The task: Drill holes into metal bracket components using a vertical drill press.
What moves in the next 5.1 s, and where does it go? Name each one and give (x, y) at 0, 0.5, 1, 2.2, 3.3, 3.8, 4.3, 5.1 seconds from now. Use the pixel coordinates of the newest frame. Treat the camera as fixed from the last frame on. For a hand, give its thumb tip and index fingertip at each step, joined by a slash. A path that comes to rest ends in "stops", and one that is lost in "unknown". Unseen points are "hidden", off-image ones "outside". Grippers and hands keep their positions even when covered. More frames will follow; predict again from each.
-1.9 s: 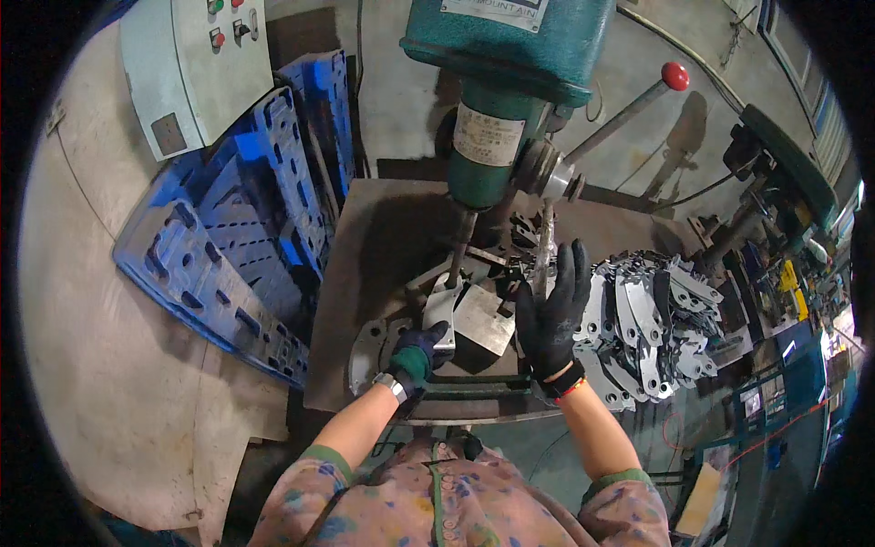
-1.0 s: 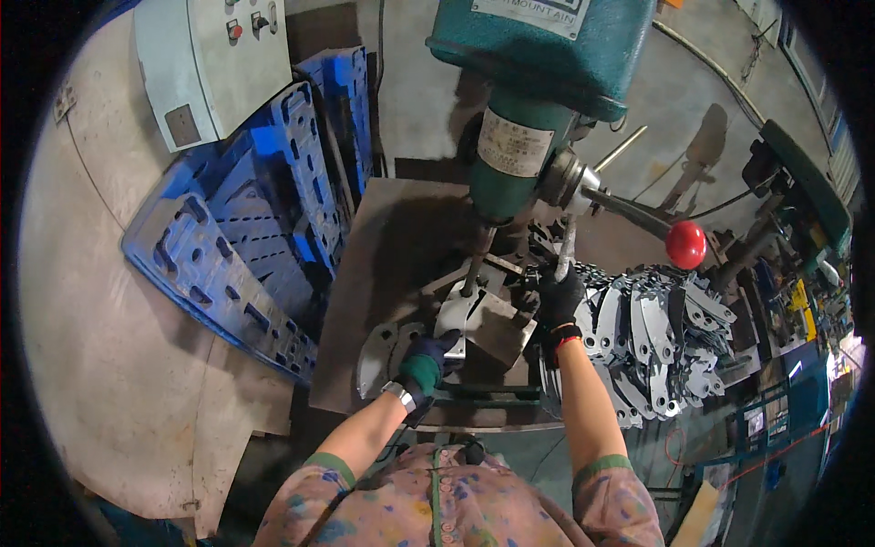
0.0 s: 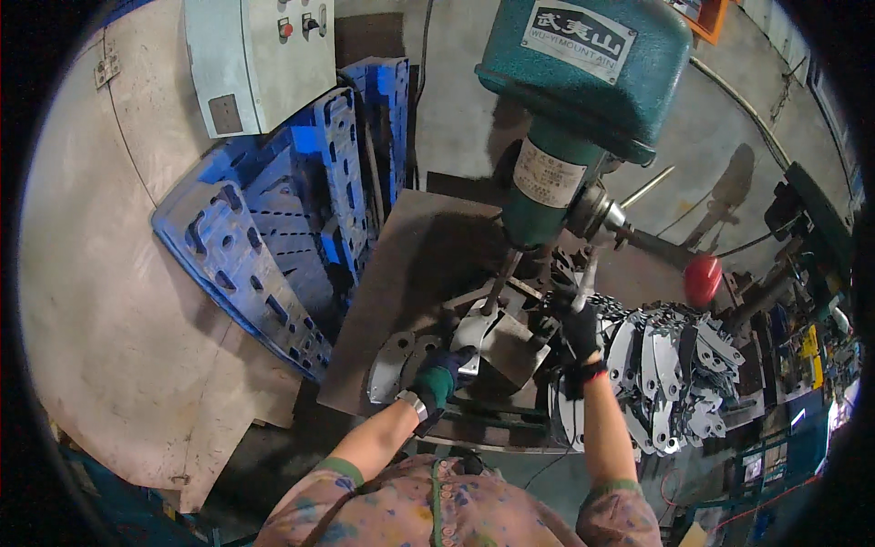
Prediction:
curved metal bracket: (472, 336) (475, 343) (378, 367) (397, 365) stops
curved metal bracket: hidden hidden hidden (631, 357) (475, 343) (475, 333) stops
left hand: (472, 351)/(469, 361) (466, 356)/(462, 362) (372, 385)/(365, 379) (451, 395)/(454, 385) (475, 362)/(479, 365) (474, 350)/(476, 351) stops
right hand: (562, 300)/(559, 292) (682, 246)/(631, 231) (629, 351)/(599, 341) (600, 382)/(605, 372) (739, 297)/(742, 238) (561, 342)/(568, 311) (561, 309)/(602, 286) (577, 292)/(580, 287)

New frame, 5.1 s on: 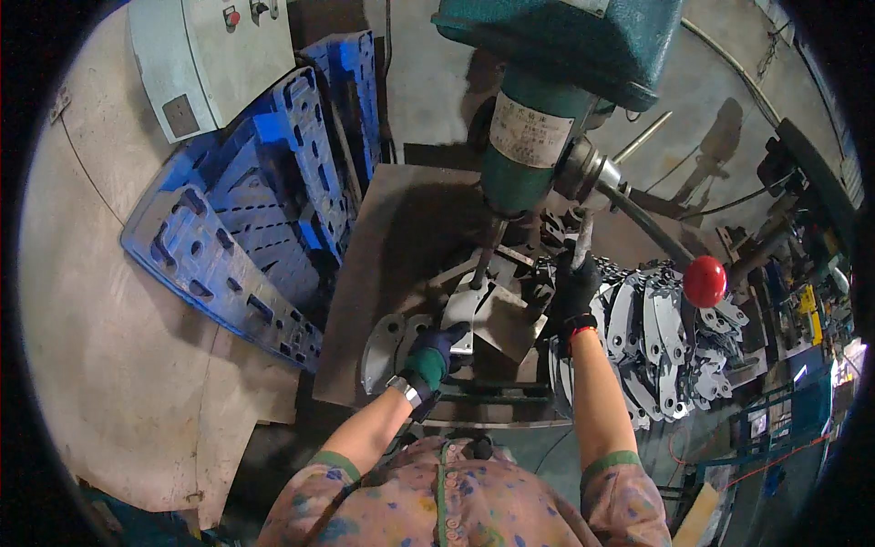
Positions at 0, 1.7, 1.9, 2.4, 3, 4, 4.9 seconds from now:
curved metal bracket: (462, 312) (364, 357) (371, 354) stops
curved metal bracket: hidden (592, 314) (582, 311) (588, 366) (460, 330) (459, 312) (460, 312)
left hand: (462, 324)/(465, 332) (354, 376)/(352, 371) (360, 377)/(353, 360) (423, 372)/(408, 339) (456, 354)/(461, 353) (455, 347)/(455, 325) (455, 324)/(461, 332)
right hand: (564, 257)/(566, 251) (591, 342)/(599, 336) (586, 339)/(590, 336) (625, 362)/(616, 354) (796, 222)/(749, 139) (558, 285)/(599, 253) (559, 252)/(569, 251)

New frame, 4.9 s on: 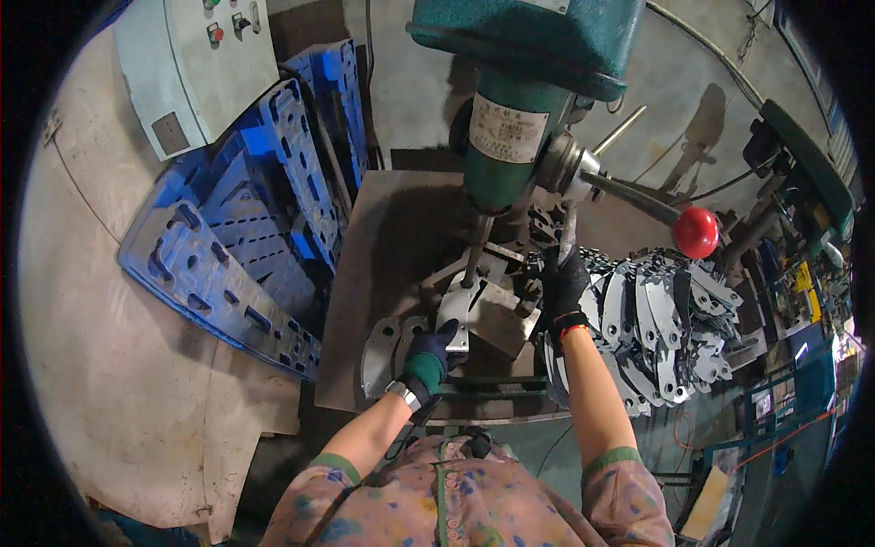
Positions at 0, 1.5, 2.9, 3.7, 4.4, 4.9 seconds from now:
curved metal bracket: (455, 310) (453, 310) (342, 351) stops
curved metal bracket: hidden hidden hidden (630, 308) (491, 373) (458, 311)
left hand: (451, 323)/(458, 331) (449, 322)/(452, 328) (323, 359)/(314, 345) (451, 387)/(451, 373) (475, 400)/(482, 390) (463, 324)/(466, 334)
right hand: (548, 247)/(558, 245) (552, 294)/(528, 298) (591, 412)/(606, 378) (629, 319)/(633, 316) (594, 314)/(588, 296) (694, 225)/(691, 168)

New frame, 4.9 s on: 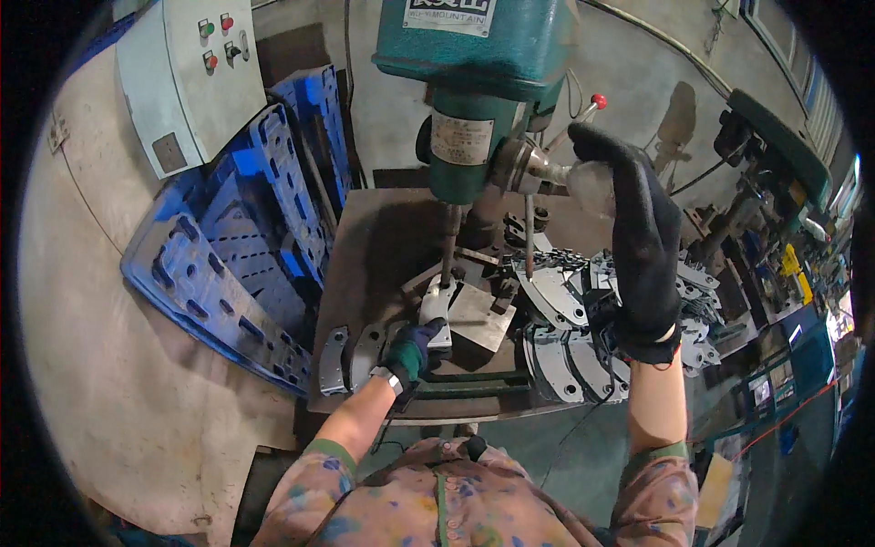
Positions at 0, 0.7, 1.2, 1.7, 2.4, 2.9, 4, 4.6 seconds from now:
three-spoke drill press feed handle: (529, 167) (535, 174) (536, 173) (544, 175) (548, 181) (533, 174) stops
curved metal bracket: (435, 310) (433, 310) (431, 310) (433, 307) (433, 304) (431, 307) (322, 360) (347, 353)
curved metal bracket: hidden hidden hidden hidden hidden hidden (617, 291) (633, 272)
left hand: (440, 321)/(444, 332) (437, 319)/(439, 328) (434, 321)/(435, 336) (438, 320)/(440, 337) (440, 319)/(441, 330) (434, 318)/(435, 331) (311, 379)/(305, 365) (339, 365)/(329, 352)
right hand: (600, 185)/(588, 140) (510, 271)/(543, 234) (508, 256)/(531, 235) (517, 252)/(527, 240) (534, 216)/(538, 203) (501, 268)/(500, 261) (609, 318)/(613, 313) (654, 298)/(652, 292)

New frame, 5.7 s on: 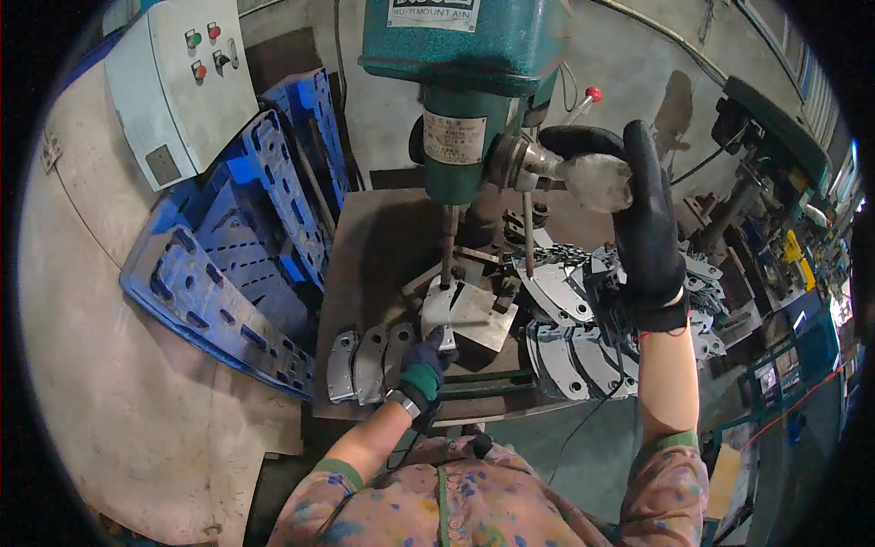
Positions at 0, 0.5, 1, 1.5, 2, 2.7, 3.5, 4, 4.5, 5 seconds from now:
curved metal bracket: (436, 312) (436, 312) (431, 311) (432, 310) (429, 312) (427, 312) (331, 358) (338, 361) stops
curved metal bracket: hidden hidden hidden hidden hidden hidden (640, 287) (628, 288) (554, 347) (443, 348)
left hand: (438, 329)/(446, 338) (437, 326)/(445, 339) (436, 338)/(436, 337) (431, 329)/(438, 339) (433, 342)/(431, 342) (430, 333)/(430, 339) (327, 384)/(321, 378) (338, 386)/(333, 377) (417, 368)/(414, 343) (425, 383)/(432, 375)
right hand: (586, 184)/(588, 118) (509, 270)/(512, 234) (503, 267)/(532, 233) (509, 250)/(518, 245) (515, 233)/(519, 221) (490, 280)/(485, 277) (635, 307)/(645, 286) (640, 308)/(645, 299) (588, 334)/(583, 335) (583, 218)/(567, 200)

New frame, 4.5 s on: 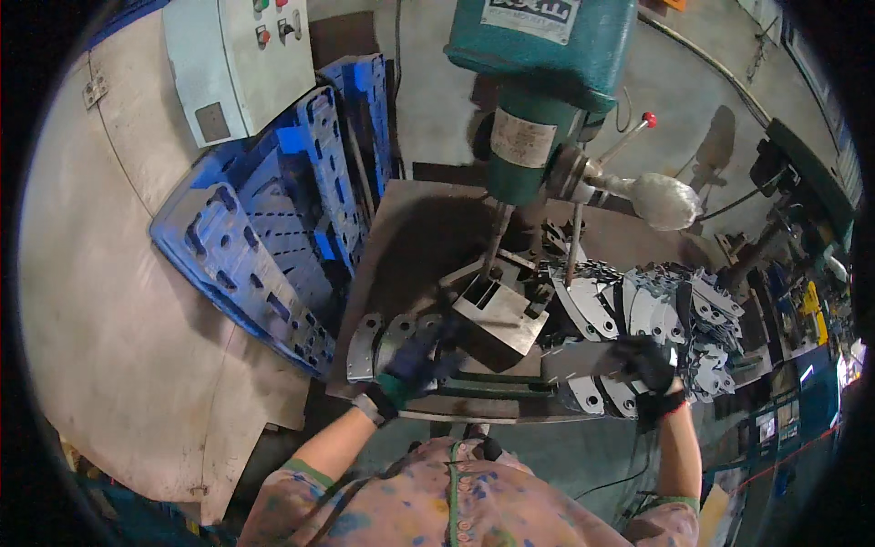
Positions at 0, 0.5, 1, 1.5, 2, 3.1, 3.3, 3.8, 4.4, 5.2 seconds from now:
three-spoke drill press feed handle: (584, 178) (584, 178) (602, 171) (592, 181) (588, 184) (594, 189) (584, 192) (580, 177) (594, 183) (594, 183)
curved metal bracket: (585, 361) (478, 345) (477, 308) (477, 307) (472, 307) (477, 305) (470, 306) (472, 304) (373, 335) (371, 341)
curved metal bracket: hidden hidden hidden hidden hidden hidden hidden hidden (646, 309) (666, 307)
left hand: (451, 359)/(452, 335) (455, 376)/(462, 369) (471, 328)/(476, 333) (478, 325)/(479, 334) (470, 333)/(471, 329) (473, 316)/(479, 334) (468, 319)/(470, 332) (479, 335)/(471, 331) (362, 368)/(360, 350) (374, 341)/(357, 322)
right hand: (619, 354)/(614, 354) (639, 239)/(626, 220) (639, 222)/(617, 193) (558, 290)/(582, 252) (553, 279)/(576, 254) (574, 247)/(577, 238) (577, 222)/(581, 215) (558, 295)/(529, 286) (640, 328)/(657, 309) (693, 315)/(691, 314)

